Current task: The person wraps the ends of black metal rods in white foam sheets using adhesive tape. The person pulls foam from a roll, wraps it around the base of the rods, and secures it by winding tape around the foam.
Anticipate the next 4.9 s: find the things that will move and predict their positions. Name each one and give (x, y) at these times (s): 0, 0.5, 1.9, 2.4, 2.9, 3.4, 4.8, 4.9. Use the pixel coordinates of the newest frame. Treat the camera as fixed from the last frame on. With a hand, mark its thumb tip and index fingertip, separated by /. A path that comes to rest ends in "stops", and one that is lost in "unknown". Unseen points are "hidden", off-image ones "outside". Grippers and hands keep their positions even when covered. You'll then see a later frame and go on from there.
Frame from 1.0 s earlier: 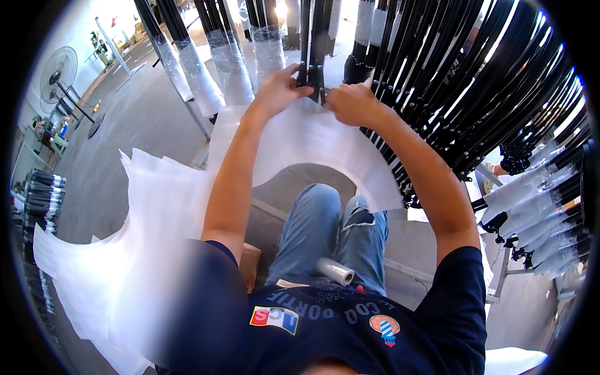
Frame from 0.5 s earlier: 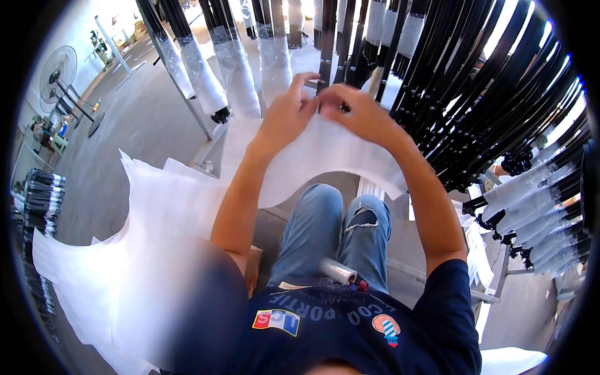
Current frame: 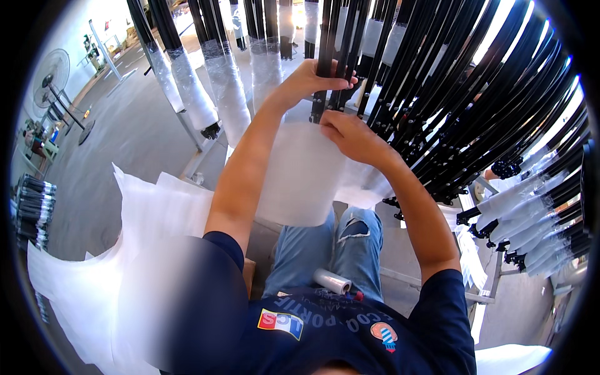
white foam sheet: (309, 173) (312, 164) (319, 167) (311, 213) (325, 205) (345, 216) (328, 204) (330, 204)
bundle of black metal rods: (337, 52) (327, 5) outside (344, 28) (232, 16) (330, 98) (334, 95) (339, 98)
left hand: (345, 85)/(348, 74) (320, 83)/(319, 80) (320, 95)/(327, 79) (343, 74)/(355, 61) (245, 45)/(259, 26) (337, 74)/(354, 64) (327, 110)/(339, 98) (328, 112)/(346, 100)
right hand: (327, 130)/(328, 129) (336, 126)/(336, 125) (332, 127)/(334, 124) (366, 158)/(364, 161) (351, 148)/(351, 143) (350, 174)/(357, 172) (332, 177)/(334, 173) (336, 175)/(337, 170)

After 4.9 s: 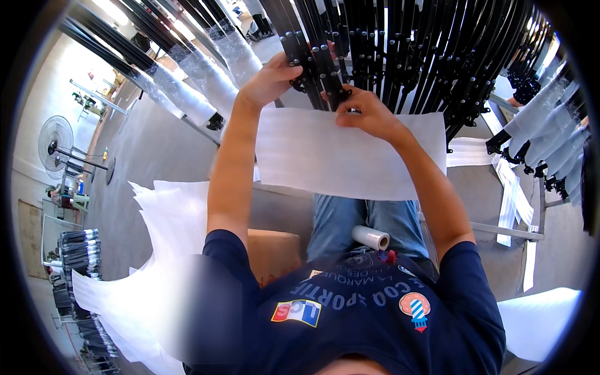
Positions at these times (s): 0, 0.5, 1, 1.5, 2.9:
white foam sheet: (339, 156) (341, 137) (340, 126) (347, 117) (346, 101)
bundle of black metal rods: (309, 47) (310, 45) (308, 45) (304, 38) (289, 25)
left hand: (297, 64)/(319, 47) (306, 82)/(316, 59) (292, 93)/(308, 71) (268, 63)/(290, 56) (273, 51)/(276, 48)
right hand: (337, 123)/(337, 119) (346, 91)/(339, 81) (339, 69)/(335, 64) (333, 58)/(332, 57) (289, 26)/(299, 25)

